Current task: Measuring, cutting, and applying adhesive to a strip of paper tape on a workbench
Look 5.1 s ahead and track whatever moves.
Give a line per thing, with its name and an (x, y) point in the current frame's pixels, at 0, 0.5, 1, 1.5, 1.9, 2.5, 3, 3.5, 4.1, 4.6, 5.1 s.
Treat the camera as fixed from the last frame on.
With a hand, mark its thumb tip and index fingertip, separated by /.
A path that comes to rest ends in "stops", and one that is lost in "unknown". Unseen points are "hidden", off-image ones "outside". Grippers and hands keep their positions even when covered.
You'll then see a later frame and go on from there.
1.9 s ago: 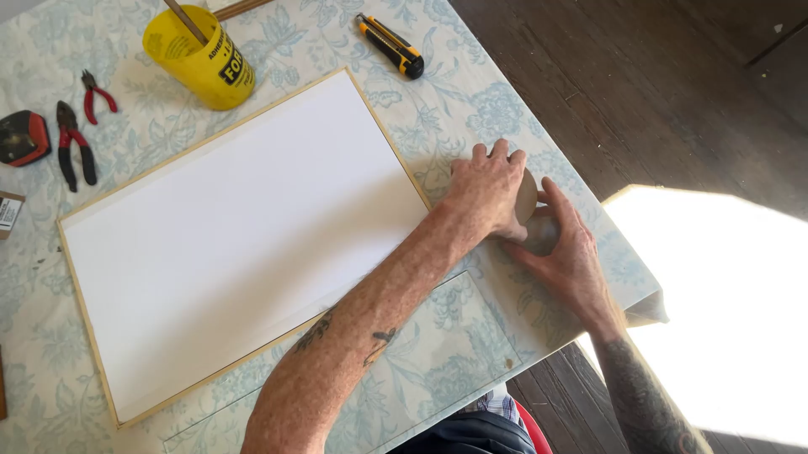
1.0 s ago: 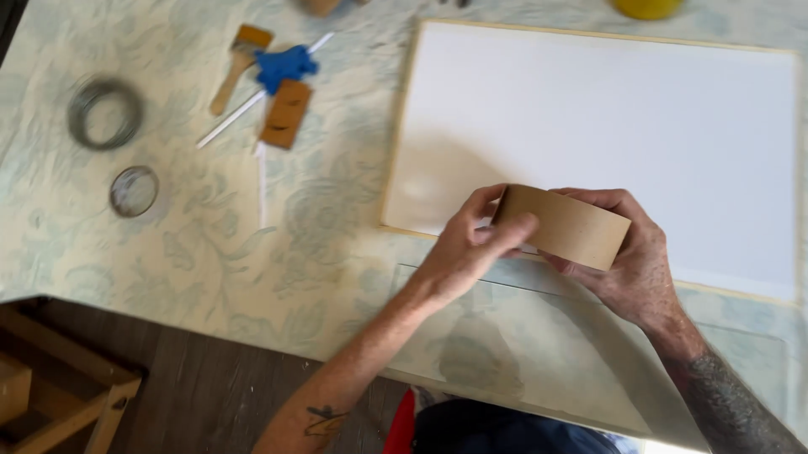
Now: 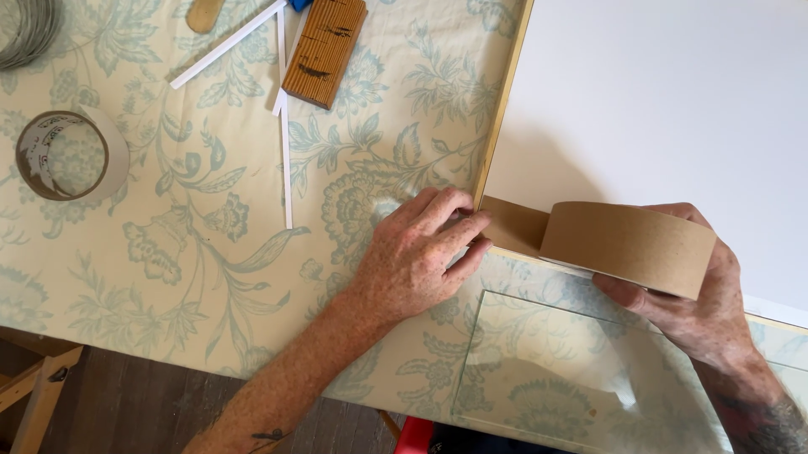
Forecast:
roll of brown paper tape: (627, 248) (629, 251) (623, 248) (619, 245) (614, 242) outside outside outside outside outside outside
left hand: (482, 231)/(484, 220) (485, 230)/(483, 223) (491, 233)/(489, 222) (479, 240)/(488, 222) (478, 227)/(483, 225) (513, 248)/(523, 240) (474, 268)/(488, 245) (417, 238)/(434, 222) (450, 244)/(462, 227) stops
right hand: (606, 286)/(637, 225) (603, 285)/(635, 224) (601, 285)/(630, 221) (598, 280)/(628, 220) (606, 286)/(632, 217) outside outside outside outside outside outside

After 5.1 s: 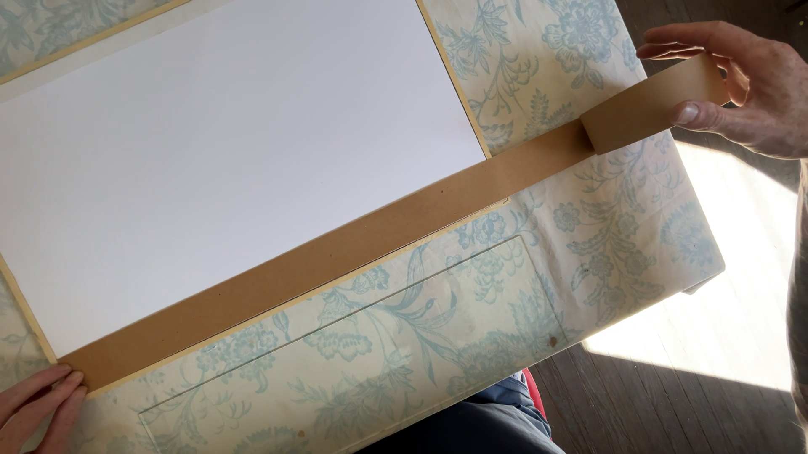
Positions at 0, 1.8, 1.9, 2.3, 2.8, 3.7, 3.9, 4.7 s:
roll of brown paper tape: (654, 105) (594, 136) stops
right hand: (678, 119)/(653, 35) (642, 185)/(656, 137) (660, 174)/(671, 127) (582, 187)/(587, 177) (438, 256)/(404, 235) (309, 292)/(283, 282) (299, 289)/(281, 283) (274, 311)/(252, 293)

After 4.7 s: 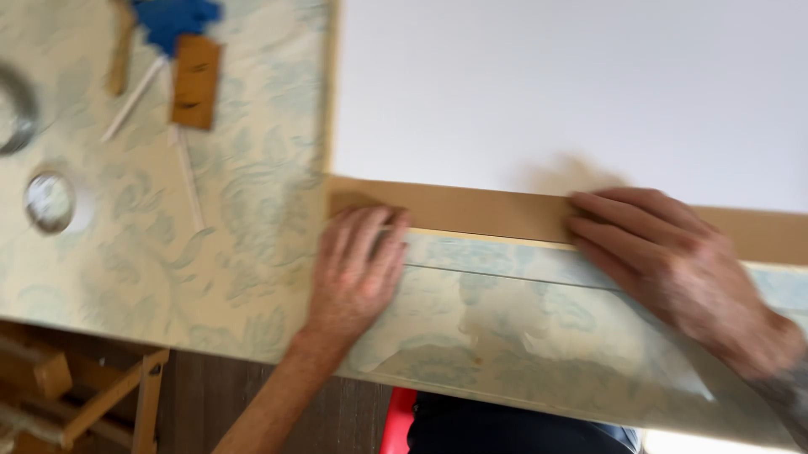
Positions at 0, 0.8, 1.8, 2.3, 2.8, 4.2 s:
left hand: (403, 239)/(403, 215) (354, 228)/(362, 204) (400, 219)/(386, 197) (428, 209)/(401, 178) (421, 206)/(403, 181) (757, 239)/outside
right hand: (583, 251)/(568, 223) (605, 243)/(589, 216) (571, 240)/(557, 212) (616, 240)/(603, 212) (778, 268)/(772, 241) outside

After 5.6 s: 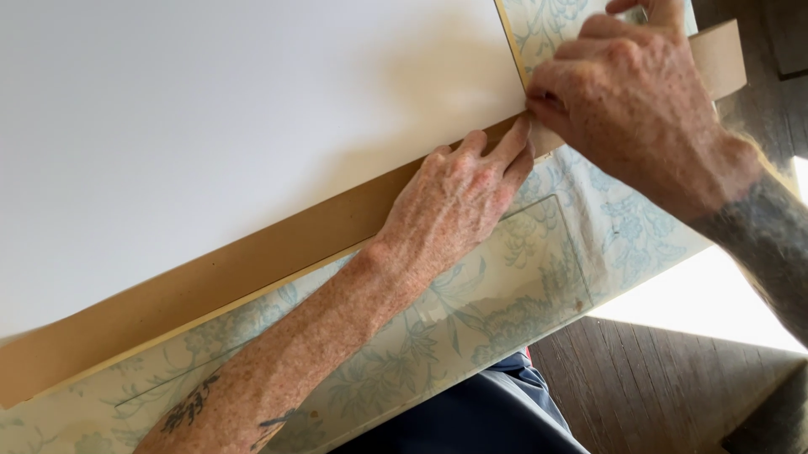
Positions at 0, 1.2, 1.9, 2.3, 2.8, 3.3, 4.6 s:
roll of brown paper tape: (713, 63) (713, 63) (713, 63) (713, 63) (713, 63) (713, 63) outside
left hand: (490, 179)/(523, 139) (486, 170)/(523, 134) (488, 171)/(523, 143) (487, 169)/(529, 135) (489, 167)/(525, 136) (487, 173)/(525, 140) (608, 154)/(574, 129)
right hand: (524, 101)/(545, 95) (574, 149)/(549, 147) (533, 81)/(537, 103) (523, 118)/(542, 112) (533, 138)/(568, 127) (532, 96)/(562, 99) (732, 124)/outside

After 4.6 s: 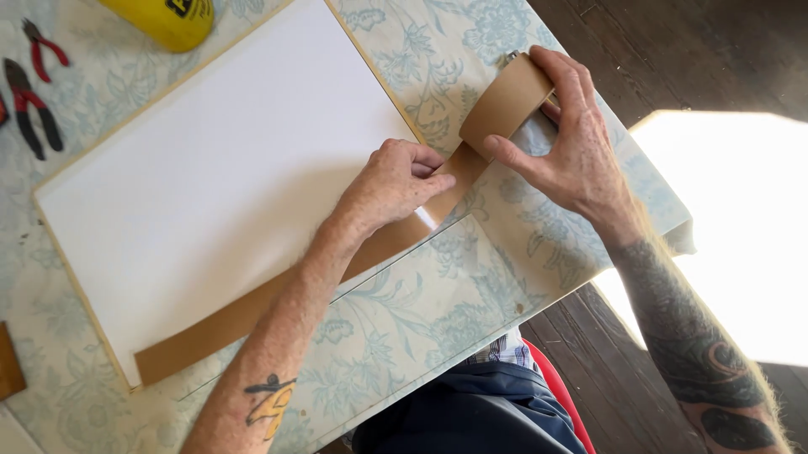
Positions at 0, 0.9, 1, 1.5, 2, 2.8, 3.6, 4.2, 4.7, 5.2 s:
roll of brown paper tape: (508, 103) (536, 143) stops
left hand: (451, 179)/(445, 166) (547, 284)/(540, 266) (553, 272)/(545, 254) (538, 231)/(526, 196) (521, 181)/(506, 157) (518, 176)/(509, 157) (512, 169)/(510, 155) (518, 176)/(508, 149) (517, 176)/(508, 152) (526, 180)/(524, 165)
right hand: (485, 142)/(529, 51) (575, 151)/(574, 126) (584, 233)/(570, 201) (557, 230)/(549, 199) (549, 166)/(536, 153) (556, 147)/(546, 153) (539, 157)/(535, 147) (549, 167)/(542, 161) (608, 162)/(582, 146) (543, 167)/(531, 166)

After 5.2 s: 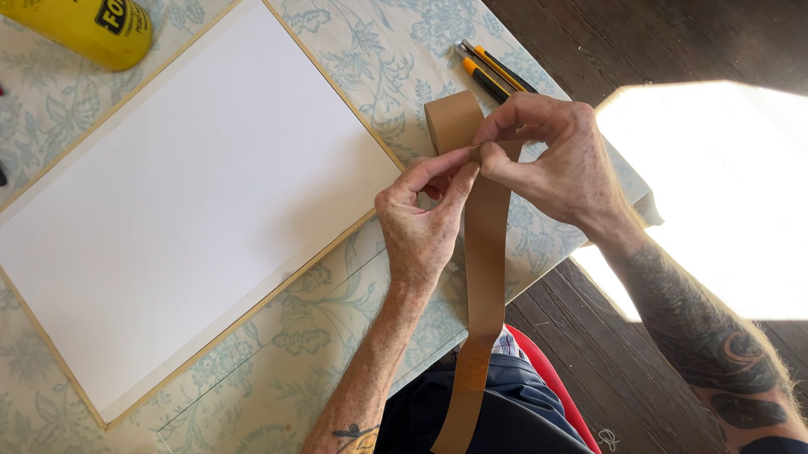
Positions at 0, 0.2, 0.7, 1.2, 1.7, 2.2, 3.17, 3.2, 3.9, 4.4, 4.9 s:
left hand: (475, 165)/(473, 149) (472, 168)/(471, 155) (476, 168)/(477, 158) (474, 171)/(475, 162) (462, 180)/(461, 175) (463, 180)/(464, 175) (480, 199)/(483, 203) (482, 199)/(485, 204) (445, 200)/(444, 206) (444, 213)/(444, 193) (495, 221)/(494, 218)
right hand: (490, 149)/(478, 150) (492, 154)/(480, 154) (490, 163)/(481, 160) (514, 157)/(502, 155) (498, 171)/(499, 162) (485, 195)/(487, 180) (513, 197)/(508, 188) (503, 202)/(500, 188) (506, 206)/(502, 201) (504, 211)/(504, 207) (508, 207)/(510, 209)

